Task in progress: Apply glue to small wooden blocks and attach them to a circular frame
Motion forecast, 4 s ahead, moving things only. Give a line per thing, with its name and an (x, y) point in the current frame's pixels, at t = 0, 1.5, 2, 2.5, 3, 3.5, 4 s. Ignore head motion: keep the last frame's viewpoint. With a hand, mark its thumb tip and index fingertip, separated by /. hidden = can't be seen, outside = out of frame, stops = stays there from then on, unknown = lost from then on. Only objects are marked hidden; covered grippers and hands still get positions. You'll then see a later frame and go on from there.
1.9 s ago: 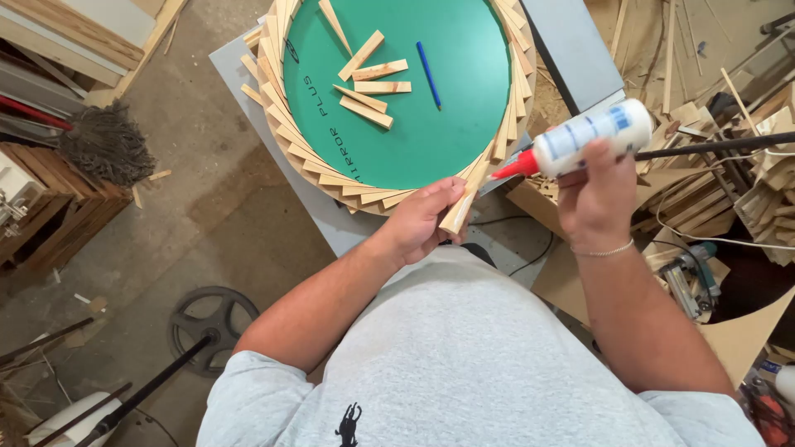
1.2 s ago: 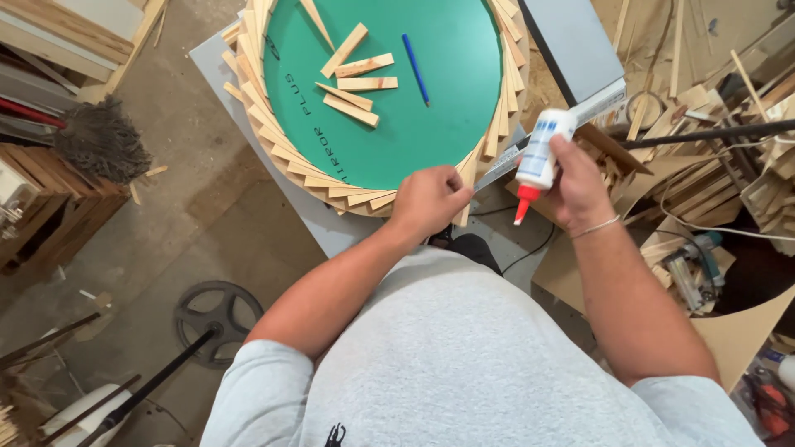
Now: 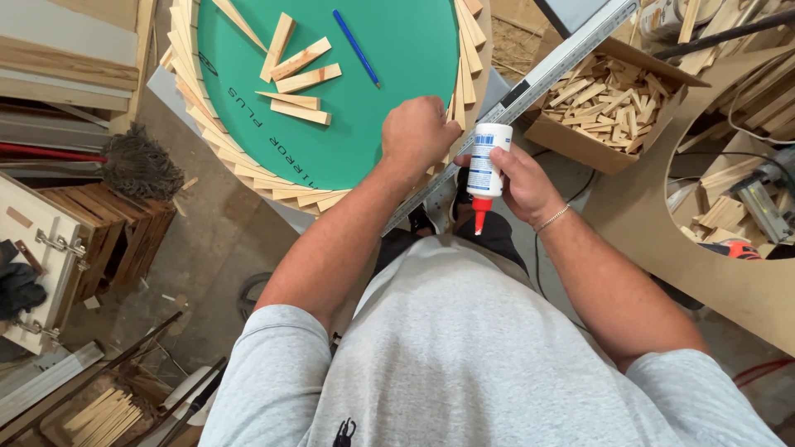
left hand: (454, 127)/(439, 132) (445, 132)/(429, 125) (446, 130)/(429, 124) (444, 132)/(427, 127) (442, 136)/(454, 83) stops

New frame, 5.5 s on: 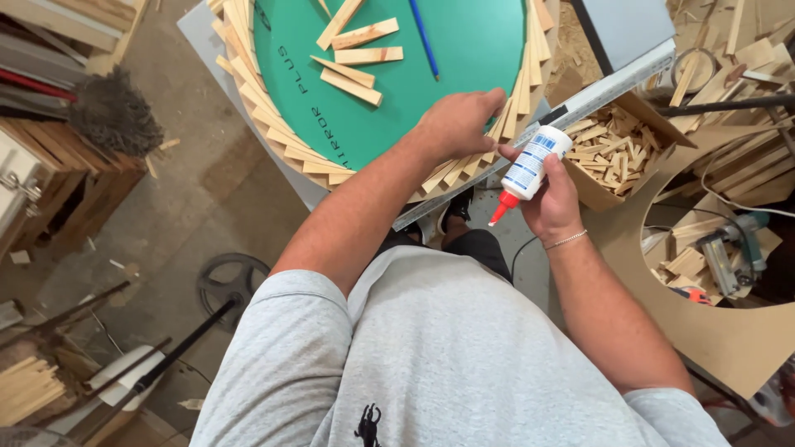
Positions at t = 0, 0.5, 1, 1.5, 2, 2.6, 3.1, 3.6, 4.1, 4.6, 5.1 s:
white glue bottle with red nozzle: (533, 165) (554, 170) (574, 178) (557, 169) (528, 148) (529, 146) (533, 146) (615, 202) (569, 168) (560, 154) (560, 150)
left hand: (493, 149)/(493, 117) (494, 147)/(490, 117) (493, 147)/(487, 120) (479, 114)/(485, 108) (488, 134)/(484, 119) (495, 140)/(483, 121) (494, 139)/(483, 120) (432, 108)/(424, 115) (515, 137)/(518, 79) (508, 140)/(520, 69) (507, 143)/(522, 72)
right hand: (551, 150)/(524, 151) (582, 156)/(544, 158) (602, 166)/(566, 164) (585, 152)/(554, 151) (547, 130)/(522, 126) (549, 127)/(522, 123) (553, 127)/(527, 119) (651, 198)/(617, 184) (604, 159)/(571, 148) (590, 139)/(559, 135) (589, 135)/(558, 132)

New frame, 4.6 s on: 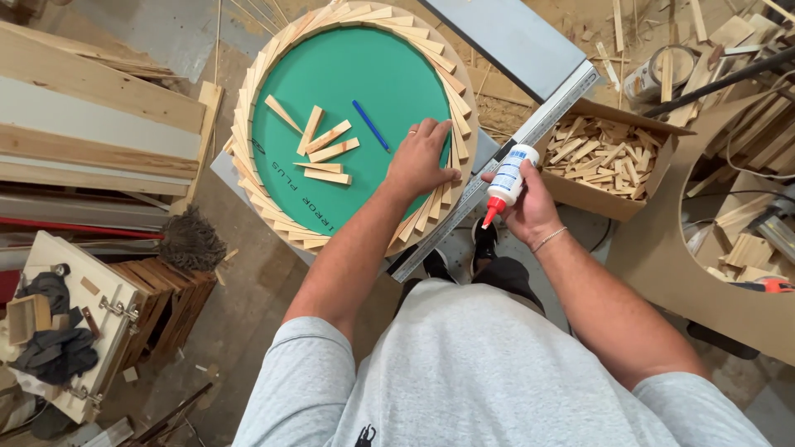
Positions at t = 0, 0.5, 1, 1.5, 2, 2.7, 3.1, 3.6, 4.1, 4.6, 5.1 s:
white glue bottle with red nozzle: (509, 179) (509, 176) (503, 186) (496, 192) (510, 188) (498, 181) (466, 223) (435, 237) (435, 252) (445, 225) (483, 250)
small wooden wedge block: (456, 163) (456, 163) (456, 163) (464, 181) (471, 180) (432, 196) (420, 224) (413, 235) (416, 235) (416, 238) (412, 233)
left hand: (459, 180)/(449, 124) (459, 183)/(452, 126) (465, 199)/(456, 143) (466, 213)/(465, 158) (476, 209)/(471, 152) (419, 209)/(418, 172) (399, 240)/(413, 200) (390, 253)/(407, 213) (393, 253)/(410, 216) (393, 253)/(412, 217) (391, 244)/(408, 215)
right hand: (525, 161)/(506, 164) (524, 157)/(505, 162) (515, 167)/(495, 174) (506, 167)/(481, 183) (521, 168)/(494, 180) (517, 183)/(482, 166) (461, 256)/(473, 185) (429, 265)/(439, 204) (421, 269)/(432, 214) (435, 243)/(443, 192) (454, 204)/(460, 321)

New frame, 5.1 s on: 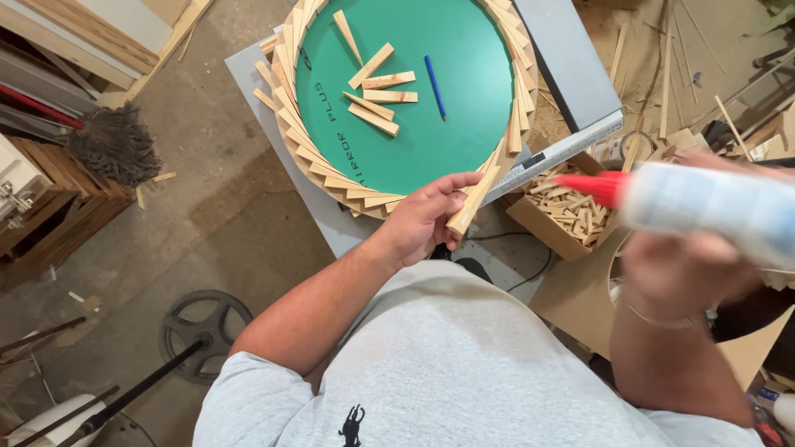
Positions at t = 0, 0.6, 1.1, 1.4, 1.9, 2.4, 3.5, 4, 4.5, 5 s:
white glue bottle with red nozzle: (702, 207) (560, 226) (568, 213) (566, 211) (634, 159) (570, 193) (558, 183) (557, 184) (528, 191) (529, 189)
small wooden wedge block: (473, 201) (472, 195) (479, 195) (479, 196) (484, 196) (516, 153) (511, 143) (508, 145) stops
left hand: (461, 204)/(482, 182) (456, 199)/(477, 176) (459, 200)/(482, 178) (460, 202)/(484, 179) (474, 201)/(482, 184) (514, 174)/(505, 161) (510, 162)/(503, 148) (510, 164)/(499, 150) (504, 158)/(494, 141) (500, 162)/(489, 143)
right hand: (612, 171)/(739, 252) (526, 248)/(576, 189) (533, 226)/(583, 178) (535, 221)/(581, 177) (639, 159)/(653, 139) (573, 187)/(579, 184) (563, 175)/(563, 174) (563, 175)/(564, 175) (530, 185)/(523, 177) (537, 181)/(519, 176)

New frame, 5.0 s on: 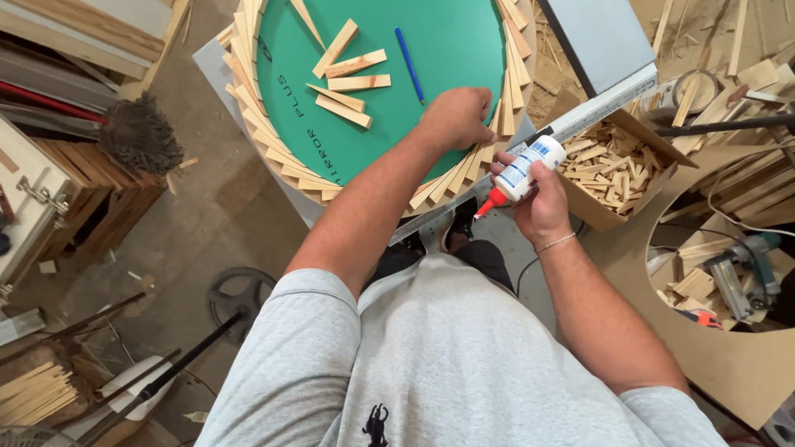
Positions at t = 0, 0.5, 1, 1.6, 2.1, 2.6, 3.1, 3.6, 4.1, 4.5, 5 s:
small wooden wedge block: (494, 119) (496, 117) (496, 114) (497, 115) (495, 117) (478, 135) hidden hidden hidden hidden hidden
left hand: (492, 141)/(479, 119) (493, 141)/(480, 120) (497, 130)/(479, 109) (496, 134)/(502, 94) (495, 127)/(497, 82) (456, 189)/(444, 149) (490, 143)/(485, 98) (498, 143)/(493, 99) stops
right hand: (535, 162)/(517, 155) (537, 158)/(515, 153) (529, 159)/(511, 153) (529, 159)/(511, 152) (532, 156)/(510, 152) (552, 156)/(521, 155) (541, 151)/(518, 150) (538, 156)/(520, 152) stops

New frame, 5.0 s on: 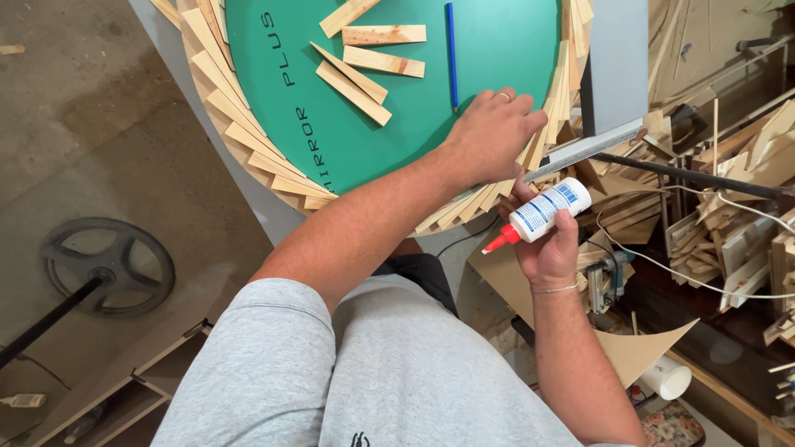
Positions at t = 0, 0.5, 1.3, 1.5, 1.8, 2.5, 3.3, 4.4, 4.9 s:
white glue bottle with red nozzle: (547, 211) (548, 211) (543, 206) (543, 208) (547, 212) (544, 208) (543, 207) (574, 285) (570, 282)
left hand: (514, 173)/(531, 130) (511, 171)/(532, 128) (494, 195)/(506, 181) (497, 188)/(512, 182) (491, 200)/(514, 182) (484, 214)/(506, 186) (490, 198)/(508, 186) (514, 186)/(500, 166) (514, 187)/(500, 168)
right hand: (562, 211)/(537, 194) (564, 209)/(534, 191) (559, 206)/(528, 185) (559, 207)/(528, 187) (563, 210)/(532, 190) (557, 206)/(529, 187) (560, 204)/(528, 185) (594, 286)/(575, 272) (590, 283)/(572, 269)

